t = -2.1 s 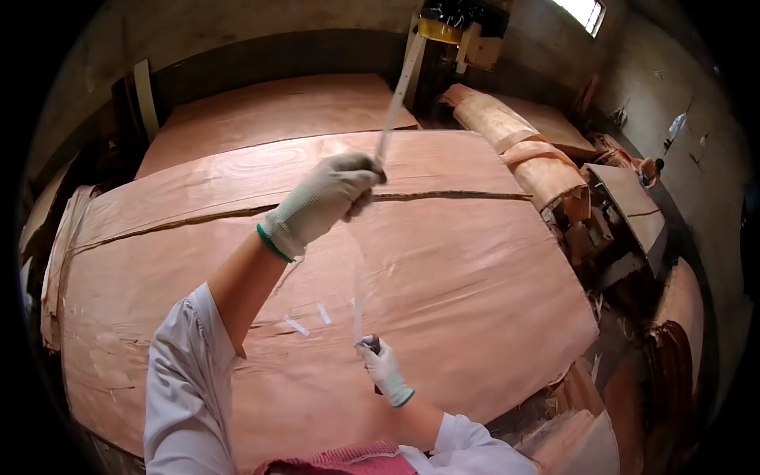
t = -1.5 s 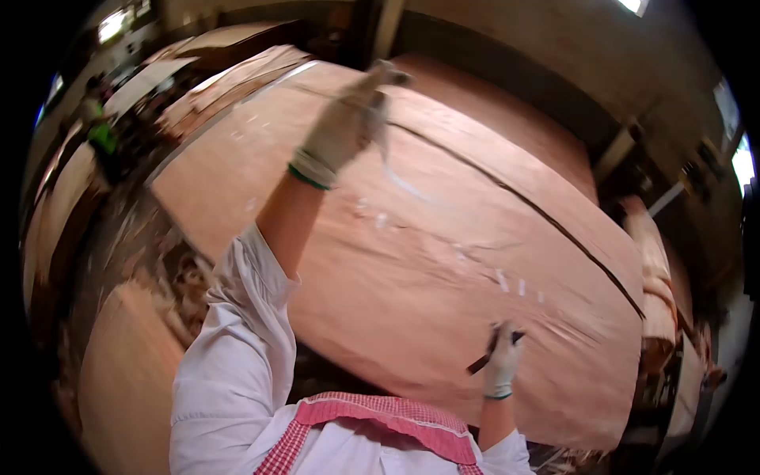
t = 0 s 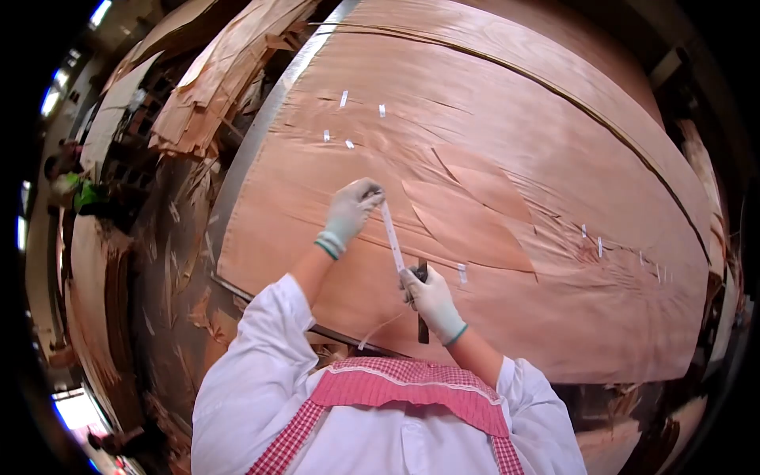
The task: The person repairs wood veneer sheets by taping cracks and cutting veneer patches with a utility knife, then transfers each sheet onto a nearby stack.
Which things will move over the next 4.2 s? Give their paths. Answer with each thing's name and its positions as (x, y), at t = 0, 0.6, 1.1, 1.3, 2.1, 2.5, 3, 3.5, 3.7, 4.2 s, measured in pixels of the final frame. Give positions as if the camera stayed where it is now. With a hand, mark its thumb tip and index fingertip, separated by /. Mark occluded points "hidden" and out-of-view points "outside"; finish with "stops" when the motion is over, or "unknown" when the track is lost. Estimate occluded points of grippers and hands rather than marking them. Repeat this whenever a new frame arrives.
dark utility knife: (423, 303) (452, 273) (530, 311) (540, 293) (439, 240) (438, 214) (475, 249) (516, 232) (543, 247) (544, 234)
white tape strip: (393, 241) (435, 233) (534, 269) (530, 291) (418, 209) (435, 165) (478, 203) (505, 225) (537, 219) hidden
left hand: (379, 194)/(379, 193) (409, 193)/(411, 171) (507, 276)/(522, 259) (521, 285)/(534, 270) (413, 174)/(411, 170) (444, 127)/(442, 119) (463, 199)/(476, 183) (489, 224)/(501, 209) (521, 221)/(531, 212) (523, 228)/(538, 220)
right hand: (405, 269)/(405, 278) (441, 250)/(442, 258) (532, 278)/(529, 285) (532, 288)/(537, 295) (426, 230)/(426, 240) (435, 184)/(432, 193) (478, 217)/(474, 224) (510, 227)/(514, 232) (539, 216)/(536, 229) (544, 234)/(550, 237)

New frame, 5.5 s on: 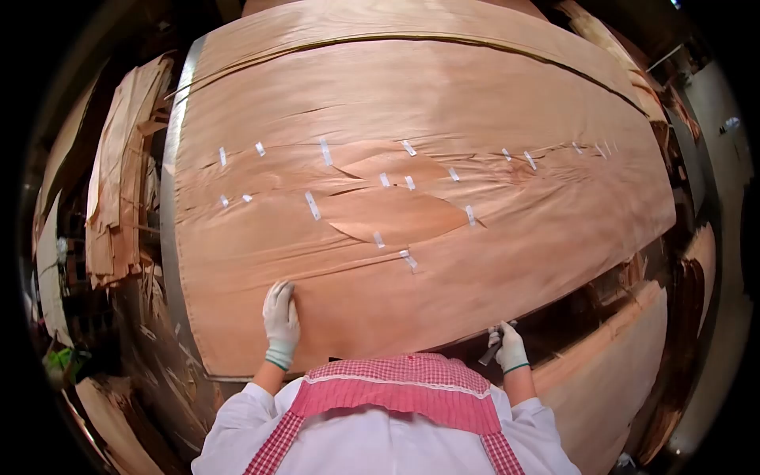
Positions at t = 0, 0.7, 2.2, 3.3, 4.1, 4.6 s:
dark utility knife: (492, 351) (483, 359) (466, 320) (379, 277) (407, 172) hidden
patched veneer sheet: (410, 178) (419, 164) (446, 187) (410, 70) (398, 93) (482, 168)
veneer offcut scraps: hidden hidden hidden (281, 410) (250, 460) (426, 414)
left hand: (290, 301)/(290, 286) (423, 172)/(408, 146) (194, 248)/(193, 239) unknown
right hand: (503, 321)/(499, 326) (508, 328)/(501, 329) (463, 327)/(462, 320) (393, 279)/(394, 272) (385, 175)/(390, 177) (348, 278)/(351, 267)

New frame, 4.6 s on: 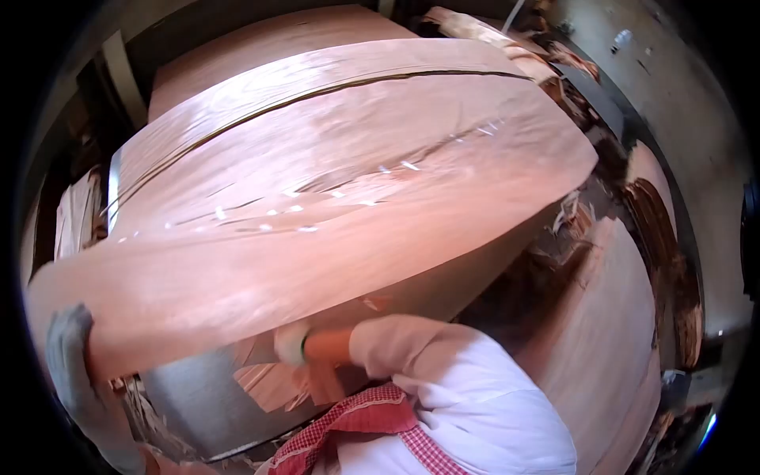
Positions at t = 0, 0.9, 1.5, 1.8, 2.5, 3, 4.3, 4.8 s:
dark utility knife: hidden hidden (595, 326) hidden hidden hidden (527, 64) (549, 83)
patched veneer sheet: (338, 196) (494, 126) stops
long bamboo stick: (297, 97) (297, 97) (297, 97) (297, 97) (297, 97) (297, 97) (550, 72) (574, 97)
left hand: (81, 354)/(78, 320) (542, 210)/(539, 191) (604, 170)/(603, 166) (601, 163)/(598, 160) (603, 138)/(600, 136) (588, 124)/(584, 123) (554, 93)/(554, 95) (578, 118)/(579, 120)
right hand: (277, 328)/(278, 319) (553, 284)/(548, 294) (593, 321)/(589, 322) (612, 301)/(609, 298) (614, 206)/(614, 212) (604, 156)/(604, 159) (529, 65)/(529, 67) (551, 85)/(551, 86)

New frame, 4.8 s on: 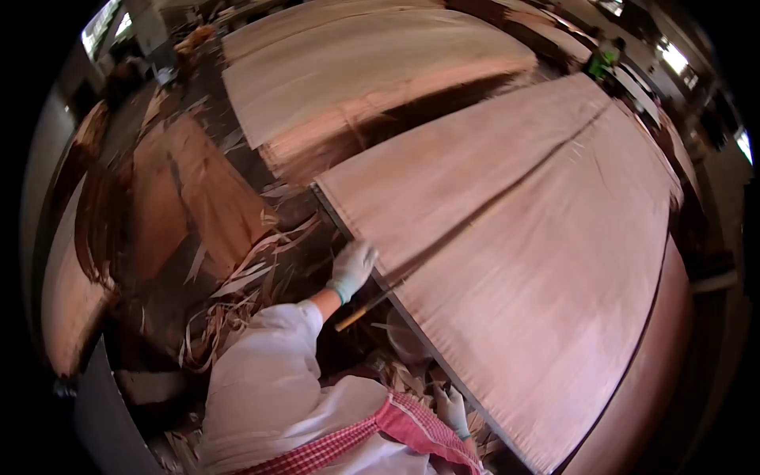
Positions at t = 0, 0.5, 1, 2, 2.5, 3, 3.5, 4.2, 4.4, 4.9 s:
dark utility knife: (446, 389) (424, 328) (472, 279) (522, 369) outside outside hidden hidden hidden hidden
patched veneer sheet: (522, 237) (504, 196) (548, 185) (620, 311) (650, 419) (667, 417) (653, 449) (651, 458) stops
long bamboo stick: (505, 194) (505, 194) (505, 194) (476, 401) hidden hidden hidden hidden hidden hidden
left hand: (376, 252)/(367, 249) (327, 177)/(313, 167) (417, 277)/(420, 257) (477, 413)/(468, 404) (533, 456)/(537, 457) (587, 447)/(585, 444) (588, 449)/(584, 442) (598, 469)/(598, 465) outside outside/(600, 474)
right hand: (436, 385)/(429, 389) (415, 329)/(413, 335) (470, 253)/(466, 254) (524, 362)/(518, 364) (625, 473)/(619, 471) outside unknown

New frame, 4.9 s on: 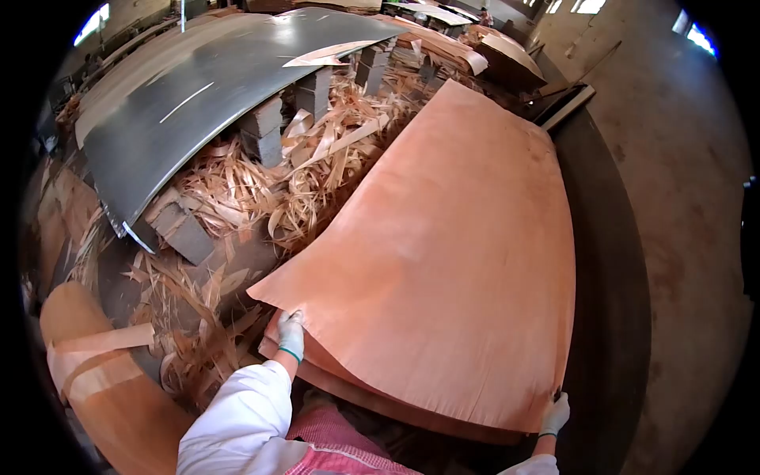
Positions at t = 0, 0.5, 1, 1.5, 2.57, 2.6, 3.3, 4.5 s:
dark utility knife: (557, 395) (540, 399) (521, 404) (506, 397) (520, 456) (523, 457) (528, 411) (404, 400)
patched veneer sheet: (445, 261) (414, 288) (411, 317) (420, 342) (505, 311) (506, 310) (462, 314) (376, 283)
long bamboo stick: hidden hidden (484, 427) (484, 427) (541, 430) (545, 431) (556, 341) (339, 277)
left hand: (301, 310)/(300, 306) (315, 350)/(315, 352) (316, 360)/(313, 359) (311, 355)/(308, 354) (381, 397)/(382, 381) (382, 397)/(383, 381) (378, 380)/(376, 375) (287, 339)/(289, 341)
right hand: (553, 395)/(557, 397) (532, 398)/(541, 399) (512, 400)/(519, 399) (502, 398)/(508, 401) (517, 454)/(521, 457) (521, 454)/(525, 457) (524, 406)/(524, 410) (396, 394)/(397, 404)

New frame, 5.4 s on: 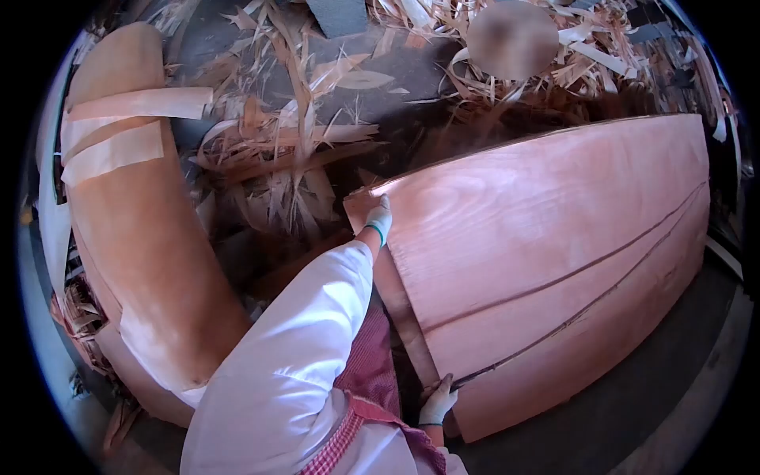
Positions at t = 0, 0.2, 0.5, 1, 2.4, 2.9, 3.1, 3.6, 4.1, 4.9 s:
patched veneer sheet: (546, 255) (557, 250) (574, 265) (574, 265) (574, 265) hidden hidden hidden hidden hidden
long bamboo stick: (600, 297) (608, 299) (608, 298) (510, 394) hidden hidden hidden hidden hidden hidden
left hand: (386, 196)/(382, 207) (377, 197)/(370, 201) (375, 192)/(368, 196) (354, 389)/(359, 382) (111, 93)/(113, 100) (122, 15)/(123, 20) unknown
right hand: (452, 374)/(444, 382) (452, 373)/(443, 381) (451, 379)/(443, 384) (314, 419)/(315, 414) unknown

